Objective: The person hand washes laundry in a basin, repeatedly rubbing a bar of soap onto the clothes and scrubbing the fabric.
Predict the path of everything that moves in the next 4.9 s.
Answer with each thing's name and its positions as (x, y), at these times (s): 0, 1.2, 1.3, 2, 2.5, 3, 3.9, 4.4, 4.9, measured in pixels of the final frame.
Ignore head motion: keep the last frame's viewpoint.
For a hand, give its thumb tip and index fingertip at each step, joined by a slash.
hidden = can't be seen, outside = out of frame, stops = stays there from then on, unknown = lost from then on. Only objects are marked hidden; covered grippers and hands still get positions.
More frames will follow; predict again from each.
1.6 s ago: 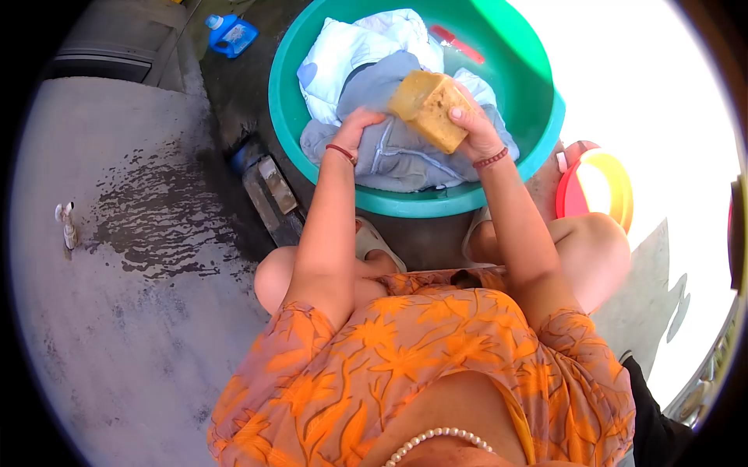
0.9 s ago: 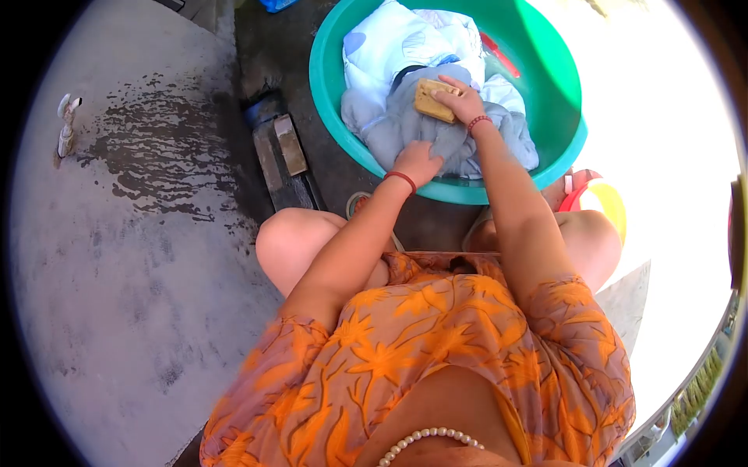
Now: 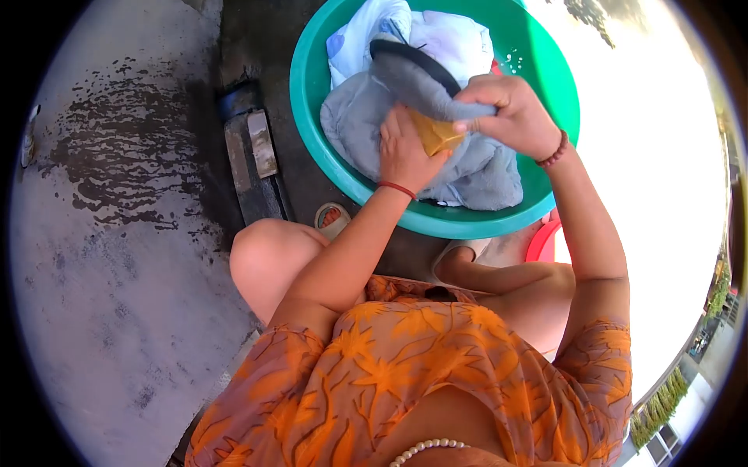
yellow bar of soap: (437, 132) (401, 128) (406, 120) (427, 149) (427, 124) (434, 140) (432, 124) (570, 154) (412, 137)
pale blue jacket with grey fleece lining: (418, 111) (411, 111) (412, 108) (409, 118) (411, 115) (415, 115) (419, 118) (463, 145) (429, 126)
left hand: (443, 149)/(407, 103) (410, 139)/(384, 114) (411, 139)/(385, 114) (445, 152)/(403, 118) (443, 148)/(402, 113) (429, 140)/(417, 106) (410, 145)/(415, 136) (436, 69)/(485, 68) (360, 114)/(354, 115)
right hand: (459, 126)/(457, 116) (391, 102)/(397, 95) (401, 83)/(410, 88) (404, 137)/(399, 117) (428, 85)/(441, 86) (447, 56)/(445, 59) (436, 121)/(420, 100) (595, 180)/(585, 131) (399, 155)/(427, 121)

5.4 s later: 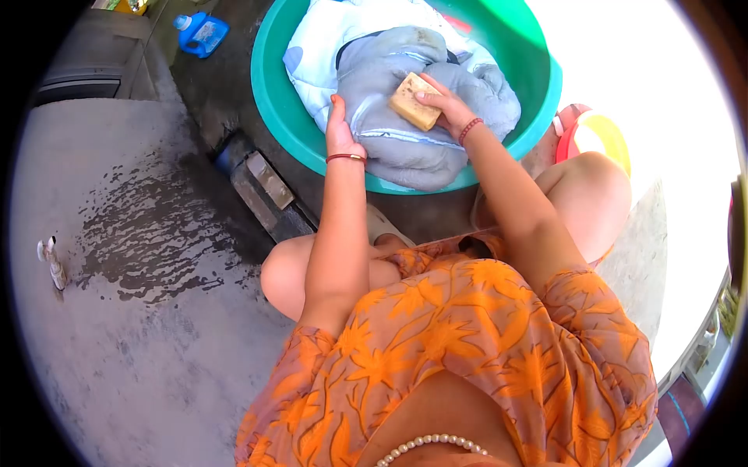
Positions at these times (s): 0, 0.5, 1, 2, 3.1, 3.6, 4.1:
yellow bar of soap: (417, 102) (346, 137) (373, 116) (426, 120) (503, 31) (472, 53) (499, 75)
pale blue jacket with grey fleece lining: (397, 96) (403, 88) (400, 94) (402, 97) (365, 84) (376, 68) (392, 107)
left hand: (334, 91)/(357, 88) (323, 104)/(354, 90) (320, 101)/(346, 98) (300, 87)/(289, 90) (238, 18)/(262, 10) outside (375, 131)/(341, 116)
right hand: (419, 95)/(417, 77) (350, 168)/(334, 133) (381, 138)/(380, 87) (422, 136)/(422, 105) (506, 33)/outside (453, 45)/(483, 24) (497, 59)/(502, 49)

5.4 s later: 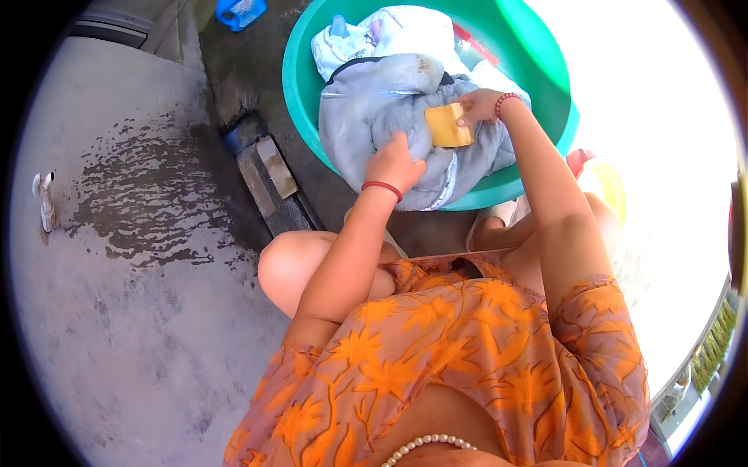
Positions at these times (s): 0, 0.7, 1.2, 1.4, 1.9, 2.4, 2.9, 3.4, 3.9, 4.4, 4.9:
yellow bar of soap: (448, 125) (442, 110) stops
pale blue jacket with grey fleece lining: (409, 111) (399, 100) (406, 108) (409, 110) (412, 112) (411, 115) (412, 115) (413, 121) (414, 125) (419, 126) (414, 128)
left hand: (422, 163)/(400, 149) (368, 35)/(371, 36) (357, 53)/(375, 58) (370, 50)/(396, 60) (356, 54)/(377, 55) (356, 50)/(379, 48) (355, 64)/(372, 51) (358, 62)/(383, 54) (372, 67)/(393, 64) (367, 74)/(382, 63) (365, 75)/(377, 60)
right hand: (459, 127)/(457, 105) (382, 13)/(385, 9) (328, 80)/(347, 81) (369, 32)/(383, 44) (327, 84)/(348, 85) (384, 39)/(389, 44) (327, 95)/(340, 92) (345, 53)/(359, 53) (362, 55)/(370, 57) (382, 86)/(390, 75) (403, 70)/(415, 59)

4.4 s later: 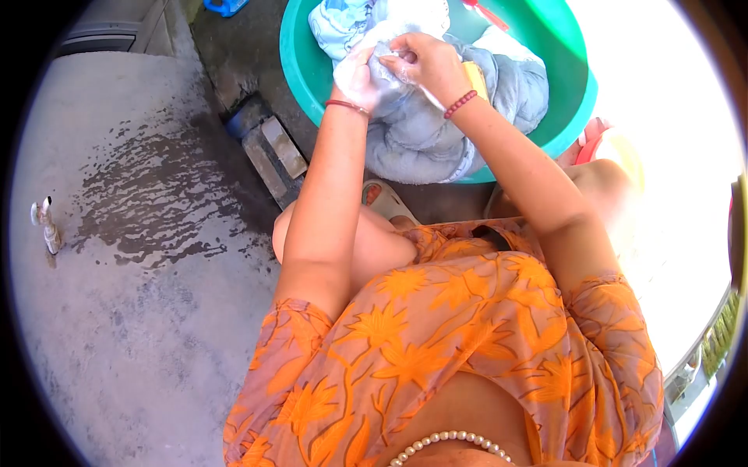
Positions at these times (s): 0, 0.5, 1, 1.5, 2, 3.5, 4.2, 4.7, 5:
yellow bar of soap: (472, 81) (472, 81) (472, 81) (472, 81) hidden (506, 37) (583, 49) (618, 63) (625, 62)
pale blue jacket with grey fleece lining: (432, 96) (427, 99) (433, 97) (431, 96) (427, 93) (430, 81) (460, 77) (488, 72) (459, 74)
left hand: (371, 44)/(386, 32) (369, 45)/(381, 28) (358, 32)/(379, 26) (370, 22)/(396, 26) (330, 31)/(323, 12) (424, 8)/outside (468, 58)/(466, 47) (503, 19)/(501, 8) (471, 97)/(465, 97)
right hand: (388, 55)/(396, 44) (410, 37)/(422, 25) (362, 35)/(372, 37) (352, 26)/(364, 32) (454, 109)/(438, 83) (494, 61)/(475, 49) (559, 66)/(530, 53) (616, 63)/(585, 43) (606, 49)/(572, 35)

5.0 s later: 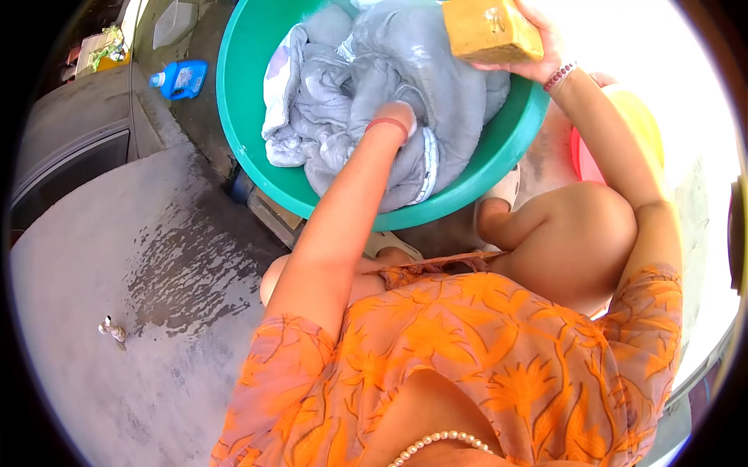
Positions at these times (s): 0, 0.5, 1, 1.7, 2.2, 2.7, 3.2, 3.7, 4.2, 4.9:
yellow bar of soap: (491, 30) (472, 42) (439, 27) (342, 126) (373, 133) (380, 124) (265, 192) (272, 219) (324, 47) (303, 81)
pale blue jacket with grey fleece lining: (386, 99) (382, 101) (318, 171) (324, 170) (351, 127) (289, 206) (307, 181) (327, 156) (302, 163) (325, 158)
left hand: (405, 121)/(402, 121) (413, 86)/(414, 77) (230, 172)/(248, 146) (279, 166)/(302, 153) (334, 178)/(325, 169) (233, 226)/(230, 195) (227, 188)/(257, 161) (254, 173)/(274, 159) (306, 183)/(310, 200) (334, 205)/(320, 206)
right hand: outside/(466, 2) (498, 12)/(460, 17) outside (323, 136)/(342, 82) (364, 136)/(367, 116) (378, 123)/(370, 106) (277, 230)/(230, 195) (282, 250)/(232, 232) (297, 54)/(298, 40) (322, 149)/(313, 130)

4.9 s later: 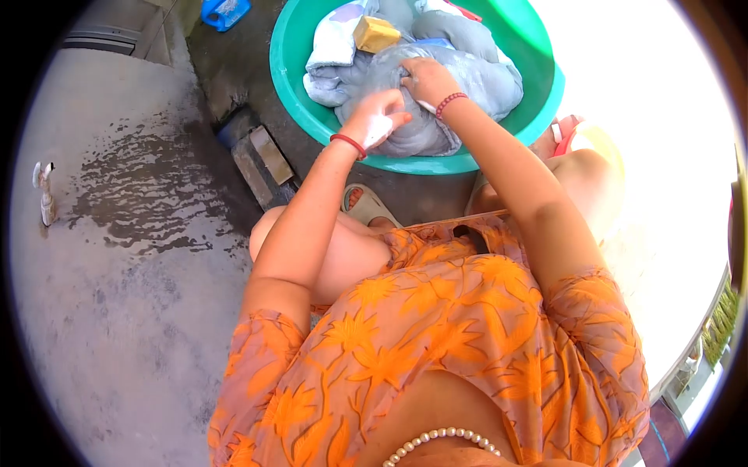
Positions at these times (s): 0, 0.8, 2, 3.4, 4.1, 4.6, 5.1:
pale blue jacket with grey fleece lining: (411, 79) (413, 80) (404, 81) (422, 75) (416, 77) (420, 60) (415, 79)
left hand: (409, 116)/(394, 113) (418, 128)/(429, 117) (432, 152)/(432, 154) (385, 88)/(390, 71) (441, 110)/(436, 72) (375, 10)/outside (362, 33)/(386, 29)
right hand: (402, 77)/(398, 62) (437, 39)/(444, 49) (410, 129)/(411, 124) outside (479, 92)/(484, 65) outside (458, 59)/(455, 54)

